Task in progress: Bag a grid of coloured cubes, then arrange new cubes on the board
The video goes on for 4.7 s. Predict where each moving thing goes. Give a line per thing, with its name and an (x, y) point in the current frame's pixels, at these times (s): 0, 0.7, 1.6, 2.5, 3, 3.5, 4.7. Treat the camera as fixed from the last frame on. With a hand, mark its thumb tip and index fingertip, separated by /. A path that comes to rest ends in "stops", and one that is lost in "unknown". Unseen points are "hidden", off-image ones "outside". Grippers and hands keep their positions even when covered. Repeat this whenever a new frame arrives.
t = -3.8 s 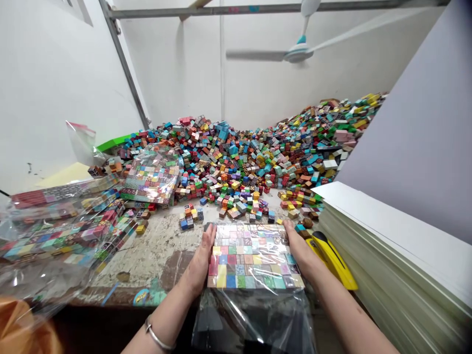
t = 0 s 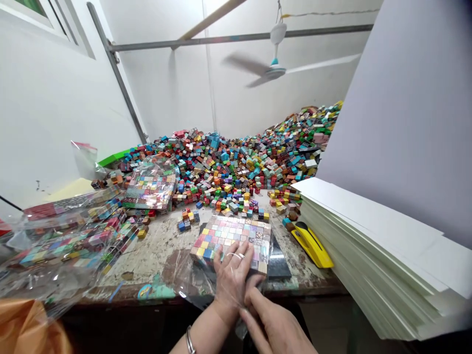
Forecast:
clear plastic bag with a grid of coloured cubes: (232, 250) (223, 252) (238, 252) (231, 252) (232, 249) (235, 248) (233, 245)
left hand: (262, 271)/(255, 248) (224, 316)/(230, 296) (163, 268)/(159, 252) (186, 253)/(196, 241) (173, 243)/(199, 237) unknown
right hand: (248, 310)/(246, 314) (241, 234)/(244, 216) (266, 224)/(278, 219) (270, 224)/(278, 218) (268, 252)/(275, 239) (270, 237)/(275, 233) (258, 228)/(269, 223)

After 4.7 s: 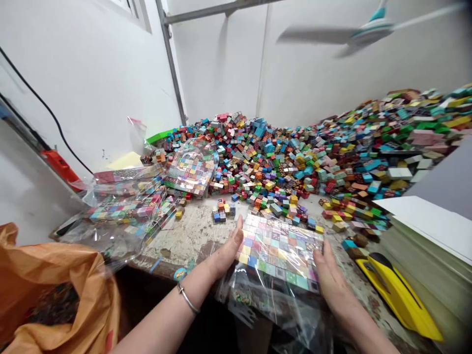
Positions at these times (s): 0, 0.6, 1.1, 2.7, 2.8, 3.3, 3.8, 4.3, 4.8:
left hand: (239, 229)/(239, 218) (228, 228)/(232, 222) (237, 232)/(239, 225) (240, 226)/(239, 215) (248, 231)/(244, 215) (272, 255)/(269, 230) (284, 261)/(282, 235) unknown
right hand: (318, 248)/(327, 241) (332, 258)/(329, 249) (322, 268)/(325, 249) unknown

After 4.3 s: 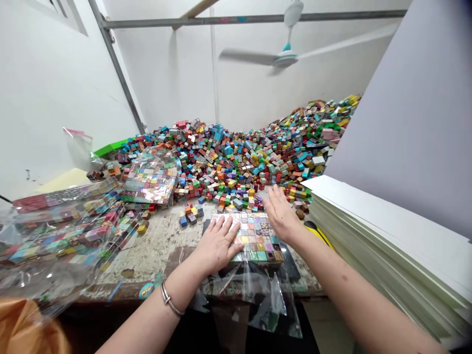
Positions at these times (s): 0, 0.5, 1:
right hand: (265, 202)/(270, 191) (253, 211)/(259, 197) (289, 220)/(286, 214)

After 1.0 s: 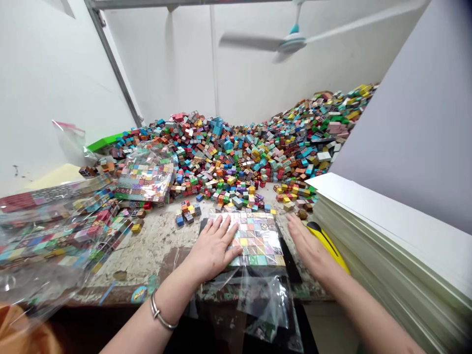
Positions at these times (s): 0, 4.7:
right hand: (291, 221)/(289, 214) (201, 223)/(213, 212)

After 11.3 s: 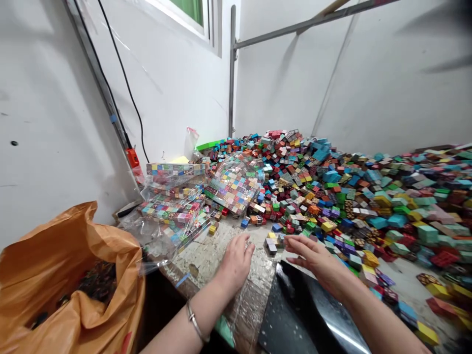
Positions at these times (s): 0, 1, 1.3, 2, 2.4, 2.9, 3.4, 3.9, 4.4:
handful of coloured cubes: (257, 218) (260, 219) (267, 227) (285, 252) (317, 300) (329, 316) (327, 328) (324, 317) (336, 339)
left hand: (251, 245)/(251, 237) (270, 232)/(254, 210) (275, 246)/(262, 215) (286, 256)/(288, 228) (306, 312)/(327, 276) outside/(329, 307) outside/(330, 338) outside/(345, 348) outside/(338, 337)
right hand: (289, 237)/(283, 238) (261, 215)/(260, 214) (261, 219)/(262, 213) (283, 237)/(287, 243) (320, 286)/(313, 279) (389, 348)/(377, 327) outside (346, 328)/(342, 296) (376, 345)/(370, 326)

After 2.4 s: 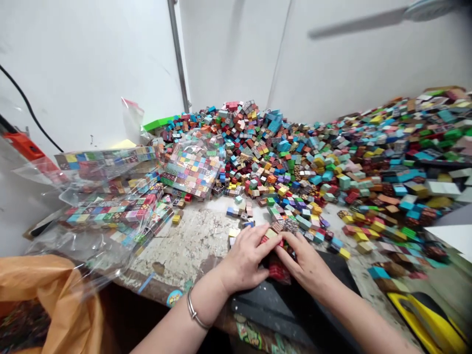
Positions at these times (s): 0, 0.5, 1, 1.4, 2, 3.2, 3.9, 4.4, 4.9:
handful of coloured cubes: (275, 256) (284, 264) (283, 273) (281, 266) (290, 278) (293, 279) (285, 272) (276, 248) (278, 257)
left hand: (267, 270)/(282, 236) (297, 303)/(284, 260) (286, 311)/(285, 284) (299, 329)/(295, 288) (295, 322)/(291, 282) (304, 325)/(306, 290) (297, 318)/(308, 288) unknown
right hand: (277, 245)/(272, 241) (323, 275)/(315, 261) (324, 306)/(314, 292) (296, 272)/(293, 248) (315, 277)/(311, 263) (327, 296)/(316, 282) (332, 304)/(315, 283) unknown

